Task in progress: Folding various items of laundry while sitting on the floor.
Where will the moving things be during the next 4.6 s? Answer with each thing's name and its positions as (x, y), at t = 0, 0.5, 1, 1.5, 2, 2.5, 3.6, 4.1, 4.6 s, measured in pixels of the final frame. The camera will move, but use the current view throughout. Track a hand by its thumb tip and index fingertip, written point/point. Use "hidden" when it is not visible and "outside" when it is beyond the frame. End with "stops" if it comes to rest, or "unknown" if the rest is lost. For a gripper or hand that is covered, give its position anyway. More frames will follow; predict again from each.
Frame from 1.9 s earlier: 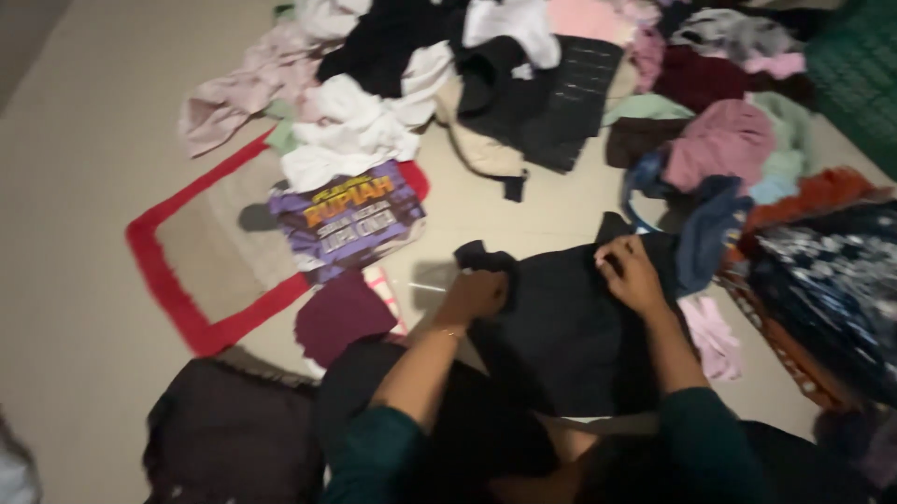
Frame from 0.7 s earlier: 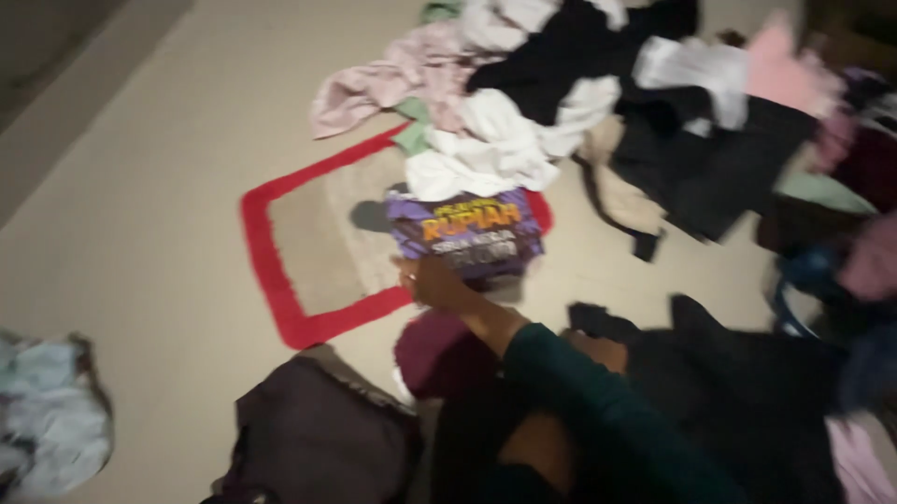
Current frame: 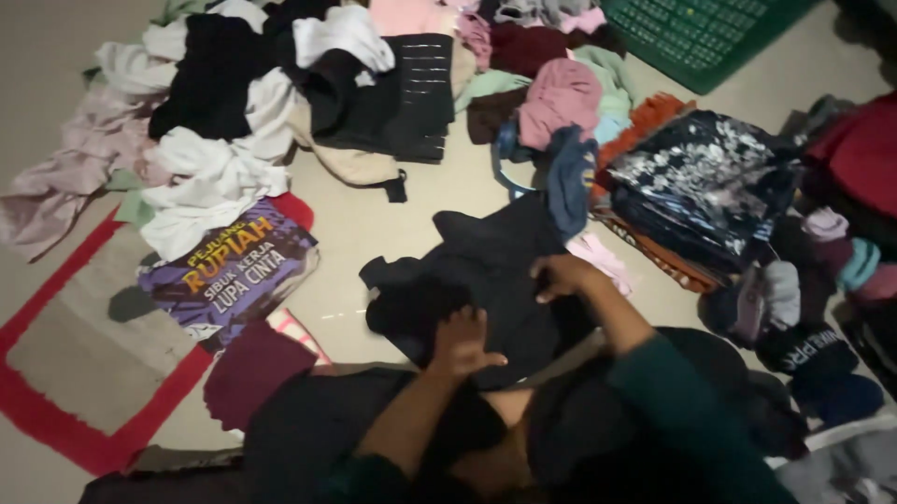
black garment: (484, 287) (493, 290) (530, 260) (528, 174) (533, 238) (467, 204) (330, 292) (538, 283) (506, 323)
left hand: (498, 348)/(477, 318) (489, 331)/(469, 297) (410, 275)/(387, 269) (230, 182)/(222, 181) (251, 244)/(257, 218) (173, 143)/(181, 129) outside (219, 321)/(210, 316) (475, 303)/(469, 274)
right hand: (541, 305)/(532, 275) (523, 224)/(526, 223) (645, 173)/(661, 156) (779, 148)/(804, 132) (808, 179)/(830, 154) (710, 161)/(727, 139) (563, 255)/(548, 241) (794, 209)/(795, 193) (542, 319)/(515, 317)

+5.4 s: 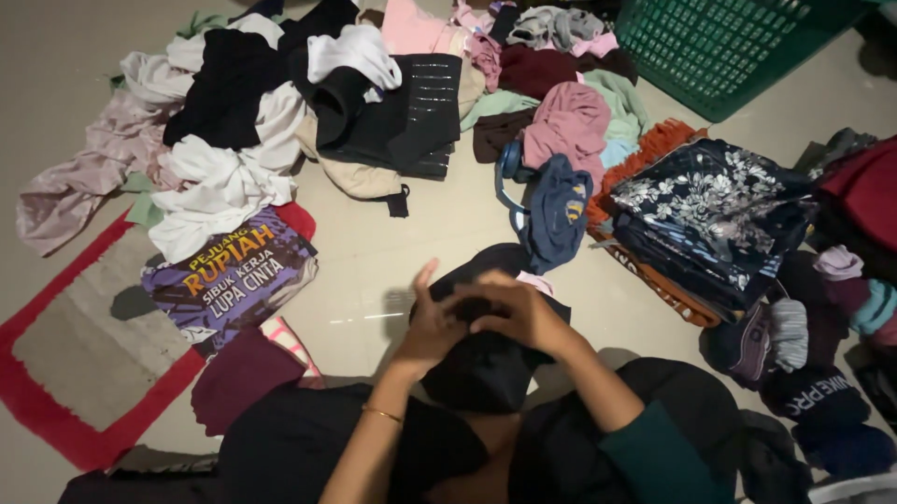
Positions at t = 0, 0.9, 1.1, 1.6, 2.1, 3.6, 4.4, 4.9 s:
black garment: (488, 343) (553, 319) (566, 332) (510, 295) (472, 71) (445, 259) (440, 257) (452, 303)
left hand: (464, 327)/(442, 264) (464, 365)/(455, 344) (424, 383)/(409, 360) (330, 287)/(292, 263) (93, 133)/(20, 97) (407, 344)/(415, 309) (353, 260)/(351, 251) (379, 257)/(378, 254)
right hand: (474, 330)/(462, 292) (722, 228)/(701, 219) (796, 225)/(771, 218) (698, 112)/(697, 108) unknown

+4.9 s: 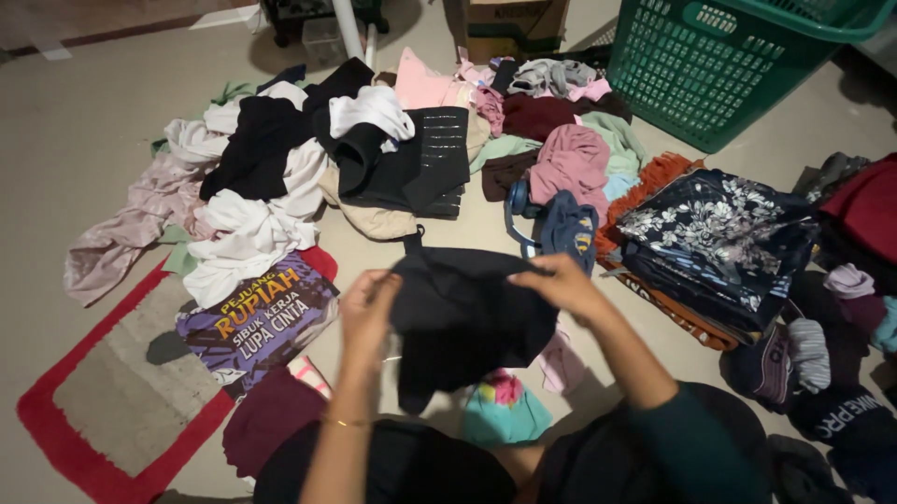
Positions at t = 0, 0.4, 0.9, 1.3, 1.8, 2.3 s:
black garment: (465, 319) (470, 298) (468, 351) (436, 254) (442, 331) (429, 303)
left hand: (398, 279)/(397, 276) (490, 317)/(463, 271) (440, 323)/(454, 301) (382, 257)/(402, 228) (437, 392)/(447, 376) (391, 308)/(357, 336)
right hand: (513, 282)/(513, 283) (496, 299)/(480, 271) (496, 336)/(486, 298) (486, 258)/(509, 228) (508, 396)/(496, 375) (468, 297)/(488, 281)

